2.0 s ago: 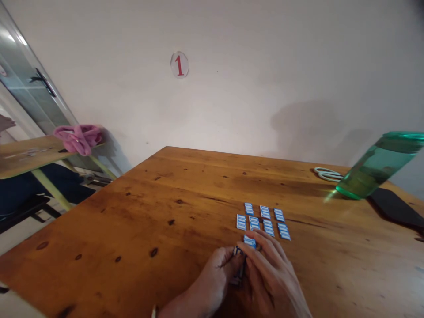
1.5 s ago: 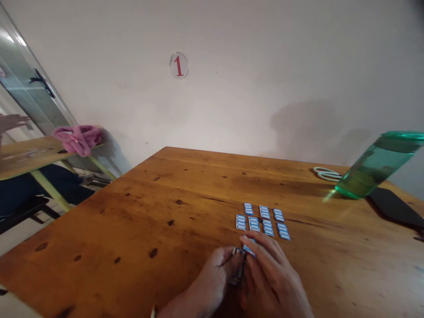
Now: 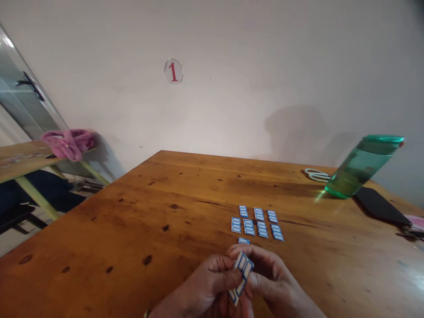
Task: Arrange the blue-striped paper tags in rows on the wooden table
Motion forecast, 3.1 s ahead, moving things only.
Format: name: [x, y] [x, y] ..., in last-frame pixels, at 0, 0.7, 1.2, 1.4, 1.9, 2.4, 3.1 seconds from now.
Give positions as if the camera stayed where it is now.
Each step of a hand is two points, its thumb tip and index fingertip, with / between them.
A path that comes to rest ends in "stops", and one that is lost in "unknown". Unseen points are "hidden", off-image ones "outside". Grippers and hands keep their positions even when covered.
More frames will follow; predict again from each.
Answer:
blue-striped label strips: [241, 276] [235, 262] [237, 263] [239, 268] [245, 276] [240, 268] [237, 263]
left hand: [242, 271]/[251, 293] [242, 256]/[254, 277] [244, 258]/[256, 286] [248, 263]/[255, 287] [248, 264]/[248, 284] [246, 266]/[236, 270] [238, 259]/[229, 263]
right hand: [249, 280]/[234, 258] [254, 257]/[252, 225] [245, 259]/[239, 244] [243, 254]/[245, 268] [247, 252]/[252, 270] [245, 256]/[246, 266] [240, 256]/[244, 270]

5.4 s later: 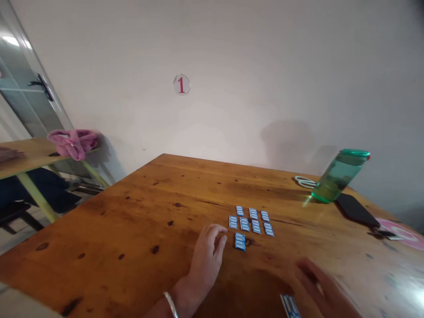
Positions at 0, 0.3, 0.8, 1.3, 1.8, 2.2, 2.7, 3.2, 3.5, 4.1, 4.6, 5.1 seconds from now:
pile of blue-striped paper tags: [250, 226] [250, 226] [237, 234] [233, 234] [217, 257] [213, 230] [199, 239] [221, 264] [217, 263] [212, 247] [209, 247] [198, 242]
left hand: [224, 236]/[228, 234] [217, 229]/[212, 217] [212, 225]/[207, 214] [255, 234]/[244, 213] [240, 281]/[237, 242] [231, 221]/[223, 203] [198, 244]/[195, 218] [266, 278]/[260, 235] [269, 267]/[261, 229] [227, 276]/[216, 232] [226, 245]/[227, 221] [273, 262]/[271, 229]
right hand: [297, 271]/[293, 270] [272, 214]/[271, 205] [250, 213]/[243, 208] [270, 215]/[260, 217] [267, 216]/[262, 225] [265, 217]/[260, 223] [263, 219]/[256, 221] [265, 217]/[258, 224] stops

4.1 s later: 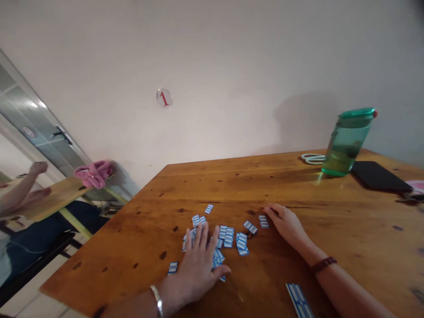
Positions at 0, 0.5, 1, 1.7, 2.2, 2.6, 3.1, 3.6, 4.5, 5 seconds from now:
pile of blue-striped paper tags: [217, 245] [214, 246] [202, 242] [209, 257] [216, 258] [223, 274] [217, 266] [198, 262] [196, 260] [202, 261]
left hand: [231, 271]/[218, 230] [228, 241]/[229, 217] [275, 252]/[273, 217] outside/[258, 262] [239, 253]/[233, 221] [219, 277]/[216, 237] [237, 300]/[247, 263] [219, 284]/[214, 239] [229, 241]/[234, 227] outside/[272, 266]

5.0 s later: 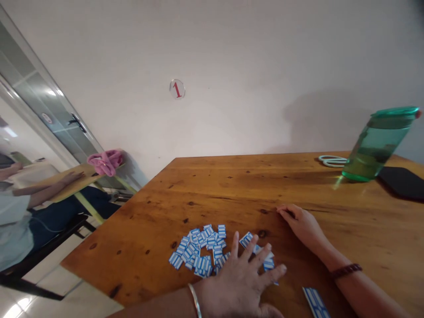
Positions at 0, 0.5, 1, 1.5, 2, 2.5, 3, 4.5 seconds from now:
pile of blue-striped paper tags: [212, 254] [220, 265] [223, 266] [210, 250] [225, 266] [216, 249] [212, 237] [218, 255]
left hand: outside/[288, 267] [228, 275]/[230, 237] [227, 258]/[219, 224] [242, 294]/[241, 245] [239, 285]/[238, 238] [246, 299]/[246, 245] [237, 249]/[231, 220] [235, 286]/[237, 246]

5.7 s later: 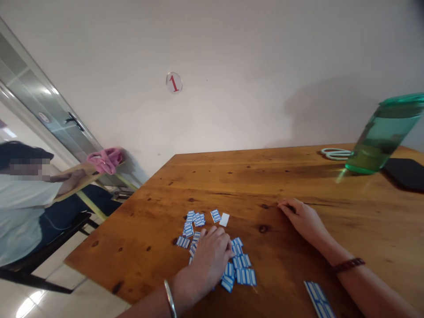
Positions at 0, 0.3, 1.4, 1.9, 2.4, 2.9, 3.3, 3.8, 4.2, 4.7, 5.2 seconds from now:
pile of blue-striped paper tags: [217, 252] [217, 255] [210, 251] [213, 259] [216, 250] [220, 257] [226, 264] [226, 267] [225, 264] [224, 257] [225, 258]
left hand: [231, 250]/[229, 251] [221, 234]/[225, 229] [237, 274]/[233, 231] [235, 245]/[234, 216] [227, 286]/[227, 240] [234, 298]/[232, 243] [226, 242]/[218, 213] [236, 221]/[229, 203] [210, 200]/[214, 194] [213, 209]/[220, 209] [217, 214]/[221, 212]
right hand: [282, 205]/[278, 208] [282, 205]/[277, 208] [282, 205]/[277, 208] [282, 205]/[278, 208] [282, 205]/[278, 208] [281, 205]/[278, 209] [281, 205]/[278, 208] [281, 206]/[278, 209] [276, 210]/[270, 212] [252, 240]/[240, 222] [249, 247]/[242, 243]

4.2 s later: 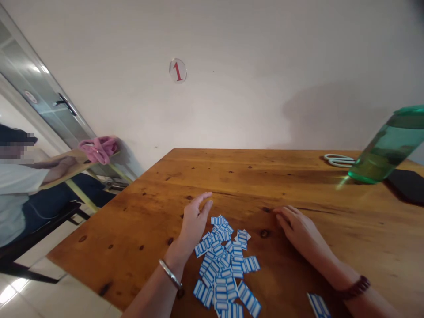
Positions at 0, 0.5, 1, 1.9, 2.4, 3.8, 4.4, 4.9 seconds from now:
pile of blue-striped paper tags: [224, 269] [223, 262] stops
blue-striped paper tag: hidden hidden hidden hidden hidden [222, 225] [224, 219] [235, 226]
left hand: [211, 200]/[215, 194] [213, 209]/[220, 209] [216, 214]/[220, 212] [218, 222]/[220, 222] [217, 225]/[221, 222] [218, 227]/[224, 222] [220, 221]/[225, 222] [236, 224]/[239, 228]
right hand: [279, 215]/[272, 215] [253, 245]/[241, 224] [250, 252]/[241, 246] [260, 231]/[252, 227] [260, 231]/[252, 228] [261, 231]/[253, 229] [261, 230]/[254, 229] [266, 224]/[257, 223]

